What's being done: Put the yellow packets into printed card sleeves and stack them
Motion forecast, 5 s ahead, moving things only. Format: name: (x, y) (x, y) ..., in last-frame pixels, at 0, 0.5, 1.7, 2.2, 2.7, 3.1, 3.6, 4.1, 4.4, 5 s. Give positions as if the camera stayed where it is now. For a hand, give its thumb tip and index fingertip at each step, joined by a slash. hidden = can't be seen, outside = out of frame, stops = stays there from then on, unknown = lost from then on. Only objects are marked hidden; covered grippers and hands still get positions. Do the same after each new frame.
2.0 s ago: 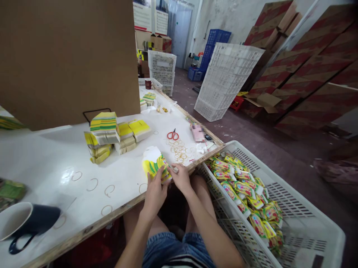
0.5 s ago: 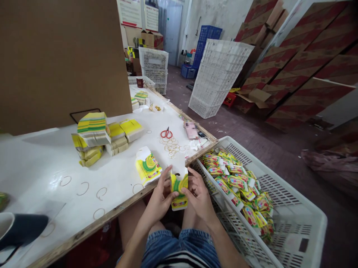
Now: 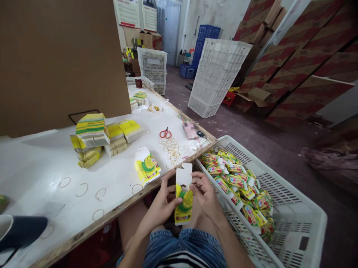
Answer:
yellow-green printed card sleeve: (148, 165) (148, 165) (150, 167) (165, 168) (171, 190) (174, 185) (172, 192) (174, 194) (174, 195) (172, 196)
left hand: (185, 199)/(178, 176) (182, 193)/(183, 179) (157, 180)/(157, 168) (153, 178)/(151, 169) (168, 185)/(174, 175) (174, 189)/(178, 174) (171, 189)/(181, 180) (175, 191)/(184, 186) (177, 193)/(184, 185) (177, 194)/(182, 184)
right hand: (190, 184)/(187, 179) (185, 190)/(184, 180) (161, 166)/(160, 162) (173, 164)/(173, 161) (177, 184)/(175, 181) (178, 186)/(182, 175) (181, 191)/(178, 174) (182, 194)/(178, 184) (182, 193)/(181, 190) (180, 196)/(177, 190)

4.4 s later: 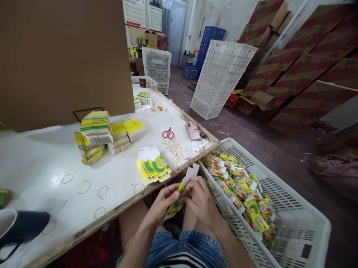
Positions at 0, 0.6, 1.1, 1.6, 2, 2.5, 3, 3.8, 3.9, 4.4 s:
yellow-green printed card sleeve: (179, 196) (177, 197) (184, 191) (191, 194) (192, 203) (190, 198) (188, 200) hidden hidden hidden
left hand: (181, 194)/(188, 186) (181, 195)/(185, 185) (183, 188)/(183, 181) (188, 198)/(184, 177) (191, 207)/(188, 193) (189, 201)/(189, 183) (188, 202)/(188, 181) (166, 180)/(166, 170) (160, 178)/(159, 168) (156, 177)/(152, 167)
right hand: (185, 194)/(184, 191) (183, 197)/(181, 191) (187, 191)/(185, 197) (197, 192)/(196, 178) (197, 195)/(193, 191) (202, 186)/(197, 179) (189, 193)/(189, 181) (221, 173)/(219, 170) (208, 168)/(206, 165) (173, 168)/(173, 164)

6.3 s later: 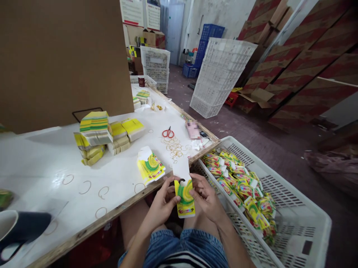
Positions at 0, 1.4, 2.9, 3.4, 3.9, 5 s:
yellow-green printed card sleeve: (184, 194) (190, 201) hidden hidden hidden hidden
yellow-green printed card sleeve: (151, 165) (151, 165) (164, 174) (176, 187) (182, 188) (188, 196)
left hand: (183, 196)/(180, 180) (190, 202)/(188, 183) (154, 177)/(152, 166) (172, 183)/(177, 180) (180, 190)/(173, 171) (185, 198)/(185, 180)
right hand: (190, 191)/(188, 176) (192, 187)/(188, 180) (172, 172)/(173, 171) (180, 188)/(179, 185) unknown

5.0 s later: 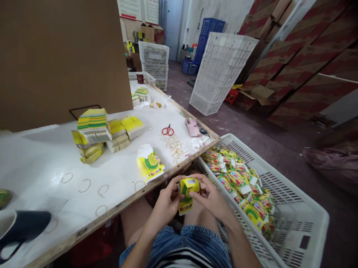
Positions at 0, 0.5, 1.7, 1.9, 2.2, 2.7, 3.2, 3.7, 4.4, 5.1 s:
yellow-green printed card sleeve: (151, 162) (151, 162) (152, 161) (155, 162) (166, 183) (174, 184) (177, 188) (183, 199) (182, 197) (185, 203)
left hand: (185, 196)/(185, 177) (185, 198)/(187, 178) (160, 179)/(159, 168) (154, 174)/(149, 164) (162, 184)/(169, 172) (171, 182)/(174, 175) (175, 185)/(167, 169) (184, 200)/(178, 180) (182, 195)/(184, 179) (186, 192)/(187, 184)
right hand: (190, 193)/(189, 177) (191, 189)/(192, 181) (161, 166)/(161, 164) (167, 166)/(167, 165) (174, 181)/(174, 178) (177, 187)/(179, 190) (181, 189)/(185, 171) (189, 185)/(186, 190) (187, 189)/(187, 182) (189, 187)/(187, 185)

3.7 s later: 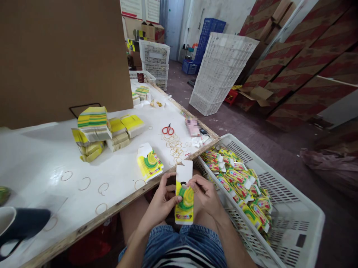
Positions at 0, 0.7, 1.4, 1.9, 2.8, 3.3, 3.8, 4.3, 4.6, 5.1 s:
yellow-green printed card sleeve: (150, 162) (150, 162) (150, 162) (153, 161) (166, 178) (174, 177) (183, 197) (185, 193) stops
left hand: (184, 198)/(178, 178) (183, 194)/(184, 178) (187, 190)/(188, 182) (162, 173)/(161, 164) (163, 183)/(169, 173) (171, 178)/(160, 163) (181, 199)/(178, 185) (184, 195)/(183, 177) (181, 197)/(184, 176) (184, 194)/(182, 175)
right hand: (190, 184)/(187, 189) (187, 187)/(187, 181) (189, 186)/(188, 184) (190, 163)/(188, 160) (172, 176)/(172, 172) (177, 179)/(179, 173) (187, 182)/(184, 186) (198, 178)/(189, 178) (185, 187)/(183, 176) (190, 180)/(185, 174)

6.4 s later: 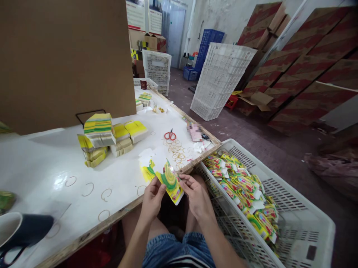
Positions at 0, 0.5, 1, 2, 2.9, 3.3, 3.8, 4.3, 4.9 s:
yellow-green printed card sleeve: (171, 180) (184, 190) (185, 183) (184, 187) (191, 193) (192, 197) (194, 200) (195, 201) (200, 200)
left hand: (165, 183)/(166, 171) (178, 194)/(182, 179) (180, 186)/(181, 177) (181, 186)/(171, 173) (184, 198)/(186, 176) (187, 201)/(186, 180) (191, 203)/(184, 179) (190, 200)/(191, 183) (193, 197)/(191, 182)
right hand: (179, 180)/(179, 177) (185, 190)/(183, 186) (185, 191)/(185, 196) (186, 193)/(186, 192) (196, 190)/(194, 178) (196, 190)/(193, 182) (197, 187)/(194, 177) (192, 193)/(191, 184) (202, 186)/(199, 183)

